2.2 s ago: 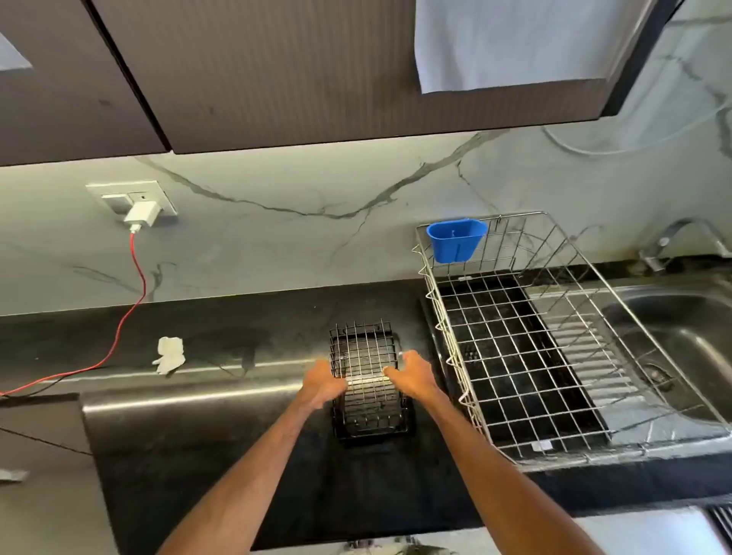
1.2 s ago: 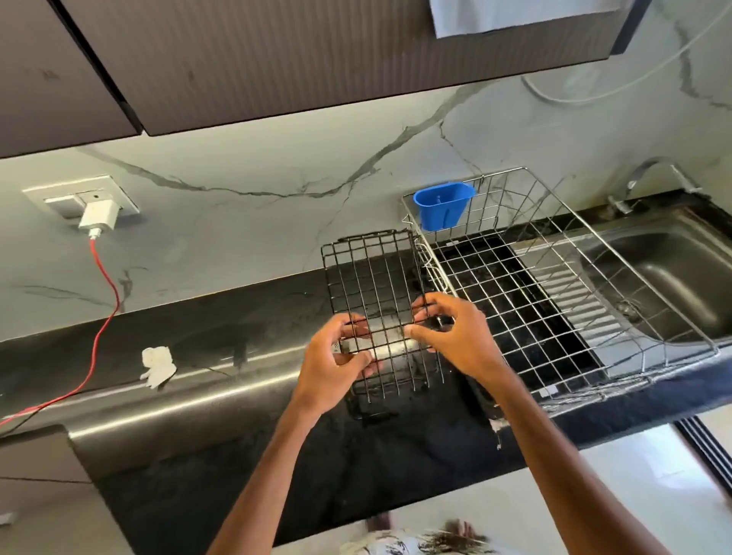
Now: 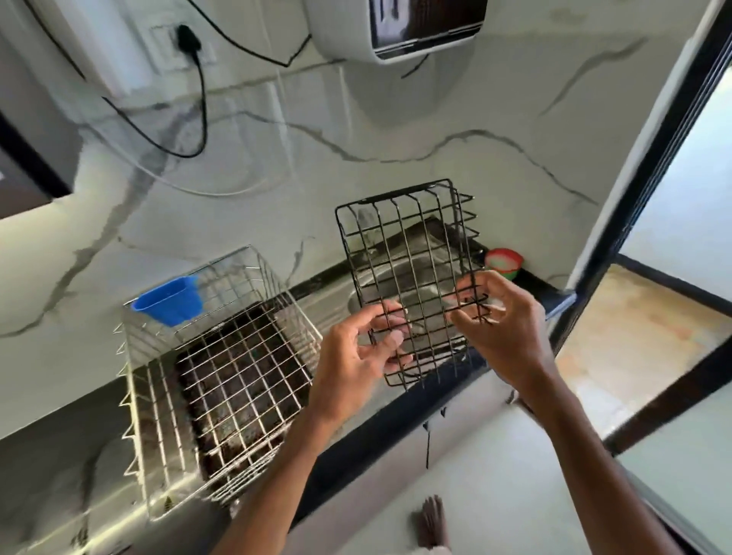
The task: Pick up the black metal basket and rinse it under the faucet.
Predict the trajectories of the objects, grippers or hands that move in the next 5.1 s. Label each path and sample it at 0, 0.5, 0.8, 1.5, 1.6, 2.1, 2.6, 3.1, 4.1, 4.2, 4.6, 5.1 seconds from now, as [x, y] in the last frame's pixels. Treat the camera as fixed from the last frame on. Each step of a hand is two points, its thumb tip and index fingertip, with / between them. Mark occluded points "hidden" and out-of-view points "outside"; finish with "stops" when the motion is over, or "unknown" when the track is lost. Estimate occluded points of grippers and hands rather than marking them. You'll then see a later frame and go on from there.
black wire basket: [412, 280] [445, 227] [436, 224] [420, 225] [417, 231] [410, 262] [409, 274] [417, 278] [416, 277] stops
chrome faucet: [361, 221] [361, 221] [361, 221] [361, 221] [361, 221] [361, 221] [361, 221] [368, 222] [376, 213] [376, 213] [375, 220] [375, 228]
left hand: [397, 335]/[396, 309] [434, 260]/[429, 254] [411, 248]/[407, 253] [408, 233]/[386, 252] [402, 244]/[387, 259] [404, 272]/[387, 279] [412, 272]/[392, 291] [382, 222]/[366, 230] [397, 215]/[391, 221] [397, 217]/[391, 222] [369, 233]/[370, 238] [372, 238]/[367, 238]
right hand: [446, 310]/[463, 276] [478, 238]/[476, 218] [466, 226]/[455, 206] [434, 218]/[428, 207] [431, 221]/[425, 211] [443, 252]/[417, 237] [410, 269]/[405, 250] [426, 267]/[427, 262] [424, 265]/[419, 253] [423, 266]/[418, 253] [423, 265]/[417, 255] [421, 269]/[419, 263]

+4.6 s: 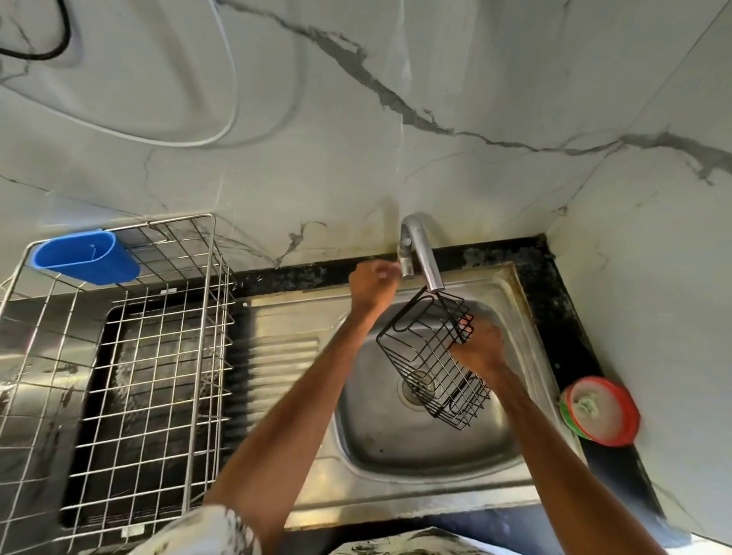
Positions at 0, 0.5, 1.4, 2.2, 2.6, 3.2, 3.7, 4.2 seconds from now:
black wire basket: [432, 358] [432, 358] [438, 357] [442, 347] [434, 344] [412, 340] [411, 354] [411, 351]
left hand: [398, 266]/[399, 272] [411, 261]/[404, 255] [423, 298]/[433, 306] [422, 308]/[437, 313] [410, 303]/[428, 309] [401, 292]/[427, 301] [405, 308]/[421, 317] [403, 313]/[418, 317]
right hand: [458, 352]/[464, 325] [454, 355]/[459, 339] [458, 361]/[464, 321] [453, 344]/[458, 319] [476, 320]/[481, 304] [399, 347]/[415, 305] [398, 304]/[415, 282] [400, 282]/[410, 279]

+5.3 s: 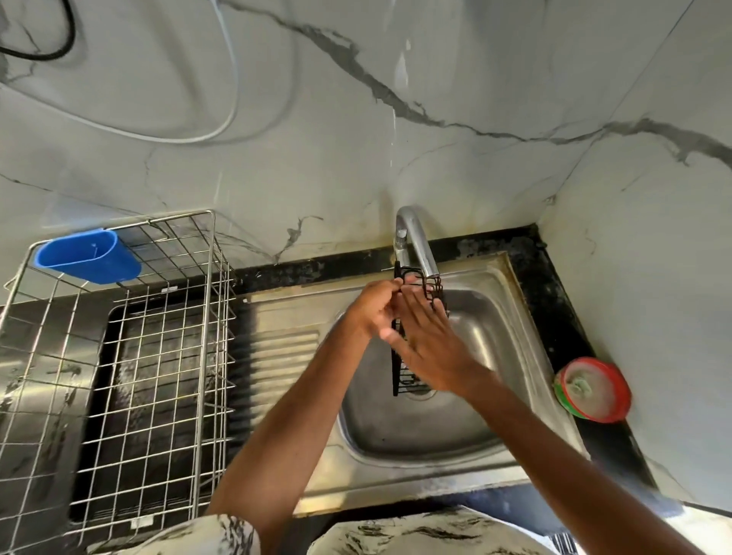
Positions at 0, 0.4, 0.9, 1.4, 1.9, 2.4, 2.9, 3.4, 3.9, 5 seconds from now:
black wire basket: [416, 330] [420, 339] [408, 340] [403, 339] [407, 332] [412, 340] [420, 326] [432, 332] [442, 322] [405, 321]
left hand: [398, 286]/[413, 284] [391, 291]/[404, 284] [380, 292]/[395, 288] [384, 296]/[393, 301] [364, 306]/[381, 301] [382, 300]/[400, 303] [408, 290]/[393, 317] [396, 313]/[379, 329] [395, 304]/[387, 316] [364, 301]/[358, 325]
right hand: [385, 330]/[397, 292] [406, 325]/[427, 286] [393, 324]/[410, 290] [374, 297]/[391, 277] [385, 337]/[418, 291] [408, 354]/[429, 312] [392, 352]/[432, 299] [398, 359]/[419, 293] [408, 300]/[413, 274] [424, 280]/[434, 276]

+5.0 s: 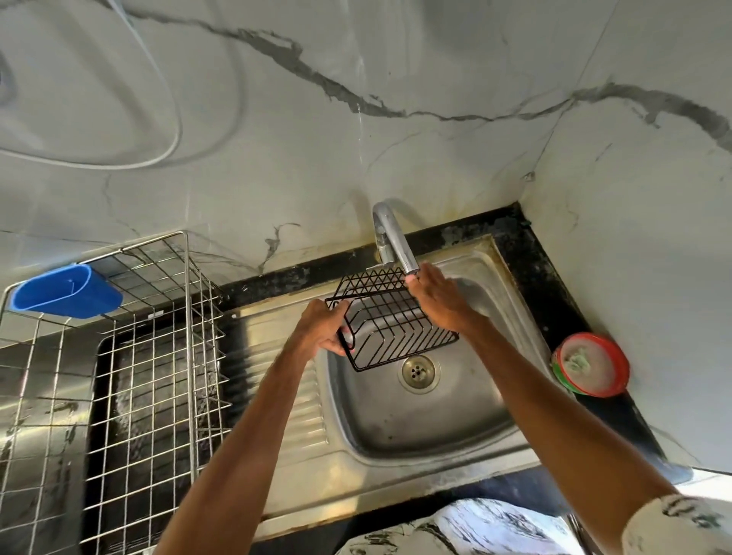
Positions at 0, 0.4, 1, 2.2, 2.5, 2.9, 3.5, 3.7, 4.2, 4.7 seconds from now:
black wire basket: [392, 318] [414, 316] [410, 303] [385, 312] [399, 316] [401, 316] [401, 333] [404, 339] [413, 316] [426, 311]
left hand: [348, 304]/[346, 329] [367, 304]/[359, 330] [362, 282]/[359, 308] [338, 284]/[337, 303] [354, 286]/[339, 302] [355, 285]/[336, 299] [370, 305]/[356, 316] [380, 314]/[369, 312] [382, 305]/[364, 309] [402, 315]/[394, 319]
right hand: [407, 275]/[419, 269] [353, 330]/[361, 288] [380, 326]/[379, 285] [435, 311]/[436, 293] [381, 297]/[378, 280] [429, 280]/[422, 291] [405, 273]/[406, 278] [402, 299]/[410, 295] [407, 309]/[414, 300] [417, 302]/[428, 288]

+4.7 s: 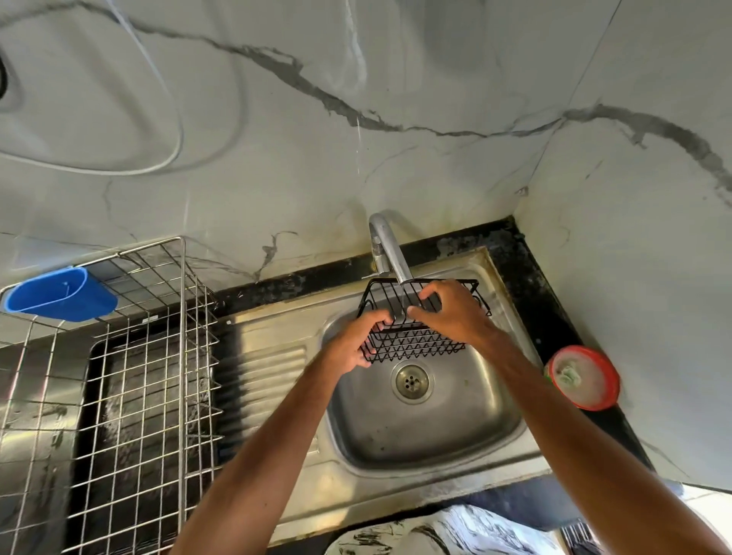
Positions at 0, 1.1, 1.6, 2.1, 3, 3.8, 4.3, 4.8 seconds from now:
black wire basket: [420, 320] [418, 344] [381, 334] [367, 325] [392, 328] [403, 325] [376, 316] [370, 321]
left hand: [396, 324]/[387, 328] [400, 320]/[388, 341] [362, 326]/[352, 342] [346, 313]/[339, 336] [371, 288]/[364, 307] [382, 281]/[376, 314] [358, 288]/[355, 305] [339, 293]/[348, 311]
right hand: [410, 312]/[422, 298] [406, 314]/[402, 295] [415, 300]/[424, 302] [386, 292]/[389, 289] [382, 306]/[399, 296] [373, 318]/[388, 279] [388, 323]/[396, 287] [356, 319]/[375, 290]

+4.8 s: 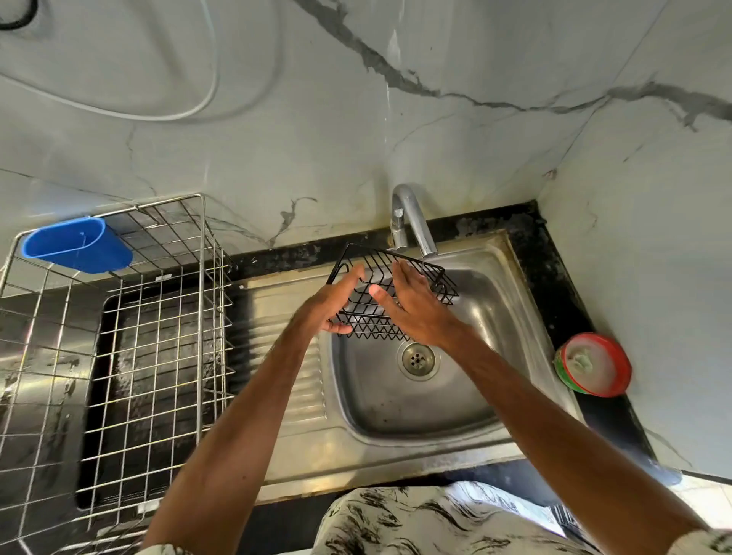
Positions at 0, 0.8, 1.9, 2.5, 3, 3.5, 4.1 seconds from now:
black wire basket: [389, 293] [383, 298] [373, 309] [376, 304] [399, 309] [422, 308] [416, 315]
left hand: [361, 262]/[366, 282] [353, 277]/[357, 297] [341, 301]/[343, 320] [321, 305]/[337, 322] [384, 293]/[362, 312] [427, 300]/[393, 309] [411, 293]/[406, 299]
right hand: [376, 289]/[395, 262] [383, 274]/[385, 252] [422, 277]/[432, 281] [418, 278]/[425, 283] [416, 300]/[440, 292] [412, 306]/[437, 284] [404, 296]/[418, 258]

